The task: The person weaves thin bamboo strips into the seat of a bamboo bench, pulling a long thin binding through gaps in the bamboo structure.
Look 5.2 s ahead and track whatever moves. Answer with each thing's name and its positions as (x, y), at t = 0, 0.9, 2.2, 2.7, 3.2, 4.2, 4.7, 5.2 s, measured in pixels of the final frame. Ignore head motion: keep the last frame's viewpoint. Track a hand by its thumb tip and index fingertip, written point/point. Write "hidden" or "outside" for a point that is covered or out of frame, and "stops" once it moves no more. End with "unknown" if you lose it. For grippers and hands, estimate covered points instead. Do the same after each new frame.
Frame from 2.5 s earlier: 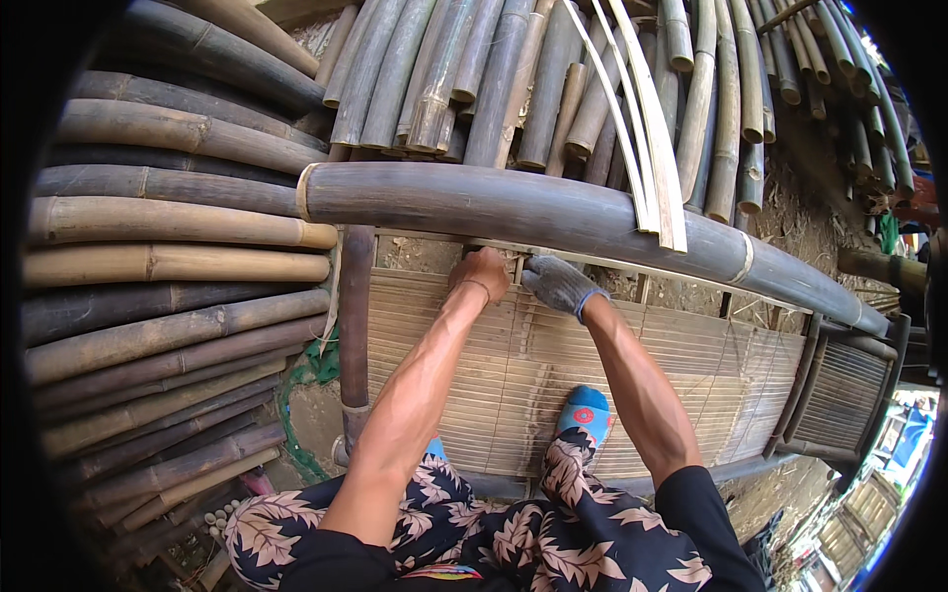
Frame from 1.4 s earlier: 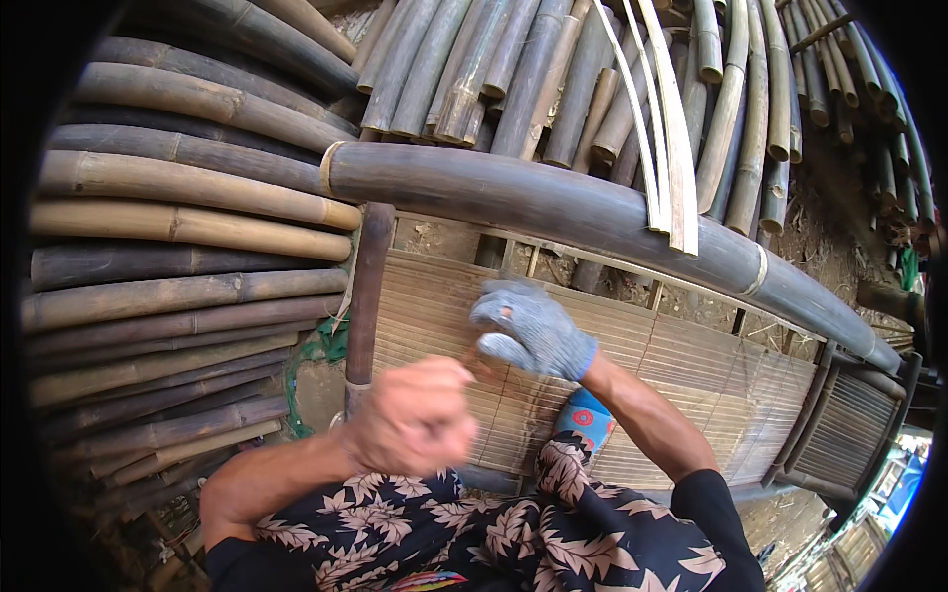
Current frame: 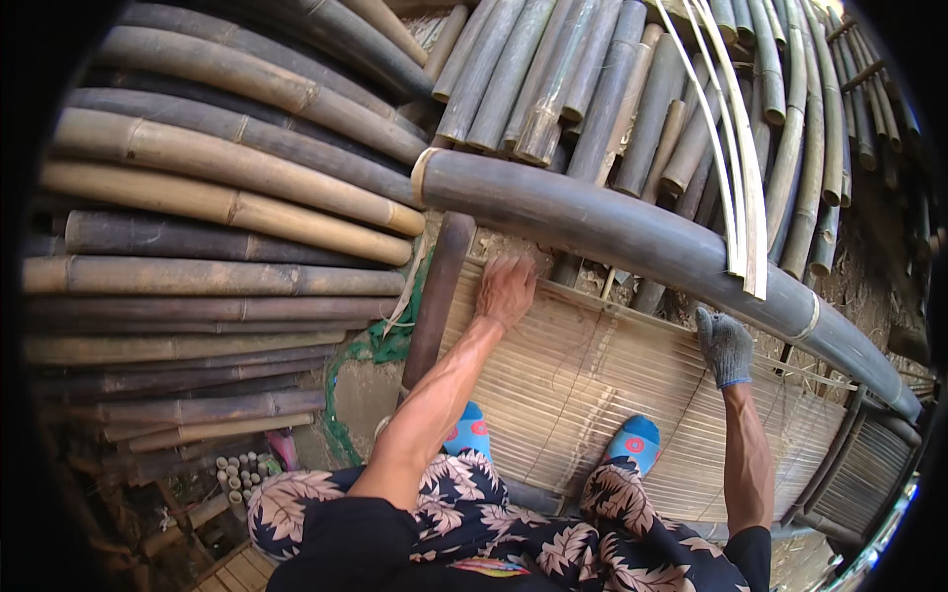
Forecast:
thin orange binding string: hidden (685, 370) (640, 355) (666, 437) (657, 361) (623, 332) (623, 339) (651, 354)
long thin bamboo strip: (630, 311) (666, 325) (666, 325) (666, 325) (666, 325) (652, 332) (650, 332) (660, 329)
left hand: (529, 268)/(526, 266) (622, 334)/(619, 321) (606, 304)/(599, 305) (640, 412)/(644, 406) (633, 384)/(641, 364) (591, 303)/(589, 299) (591, 309)/(587, 303) (642, 316)/(638, 311)
right hand: (702, 306)/(712, 325) (747, 394)/(744, 400) (666, 425)/(663, 419) (801, 576)/(799, 576) (664, 333)/(659, 347) (648, 346)/(657, 367) (627, 374)/(632, 384) (714, 528)/(710, 532)

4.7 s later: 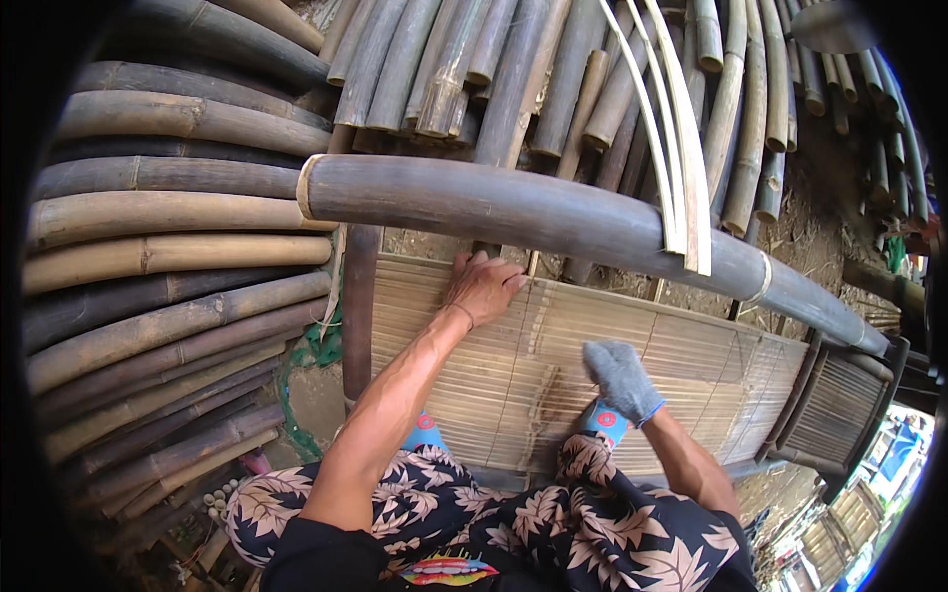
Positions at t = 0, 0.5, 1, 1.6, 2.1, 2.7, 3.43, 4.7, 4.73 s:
thin orange binding string: (560, 318) (595, 319) (672, 322) (708, 360) (696, 337) (650, 291) (673, 321) (650, 353) (654, 346)
long thin bamboo strip: (592, 292) (622, 295) stops
left hand: (523, 286)/(519, 278) (580, 286)/(575, 279) (672, 312)/(668, 310) (675, 359)/(691, 324) (684, 358)/(684, 353) (611, 284)/(616, 274) (673, 319)/(661, 314) (633, 299)/(620, 305) (633, 298)/(620, 303)
right hand: (569, 355)/(577, 363) (690, 477)/(687, 482) (670, 335)/(682, 320) (810, 507)/(808, 505) (794, 434)/(819, 426) (690, 292)/(688, 302) (674, 337)/(676, 320) (661, 384)/(657, 399) (654, 383)/(648, 398)

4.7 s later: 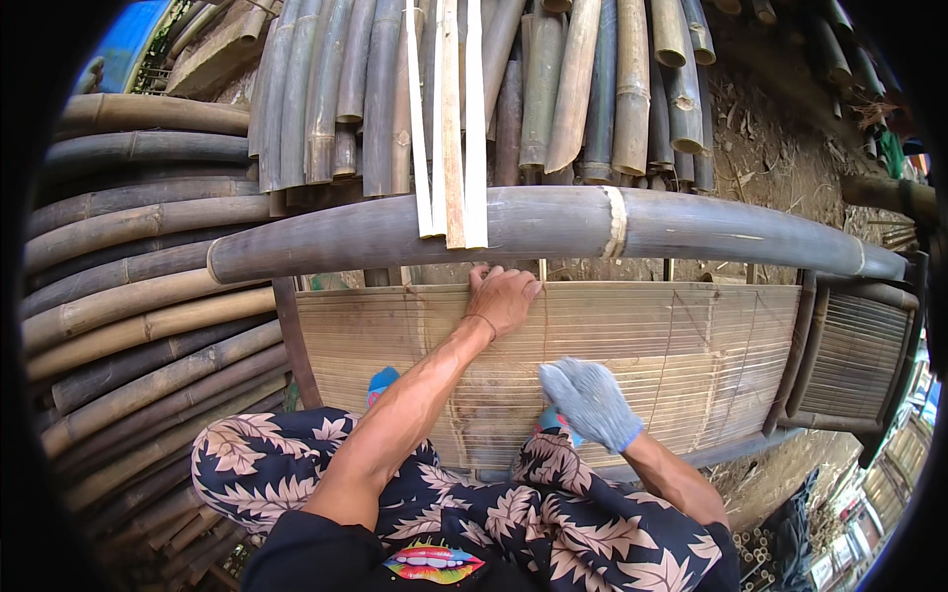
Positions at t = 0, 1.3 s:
thin orange binding string: (545, 332) (696, 373)
left hand: (534, 282)/(529, 290) (661, 334)/(683, 325)
right hand: (543, 373)/(553, 389) (706, 424)/(704, 418)

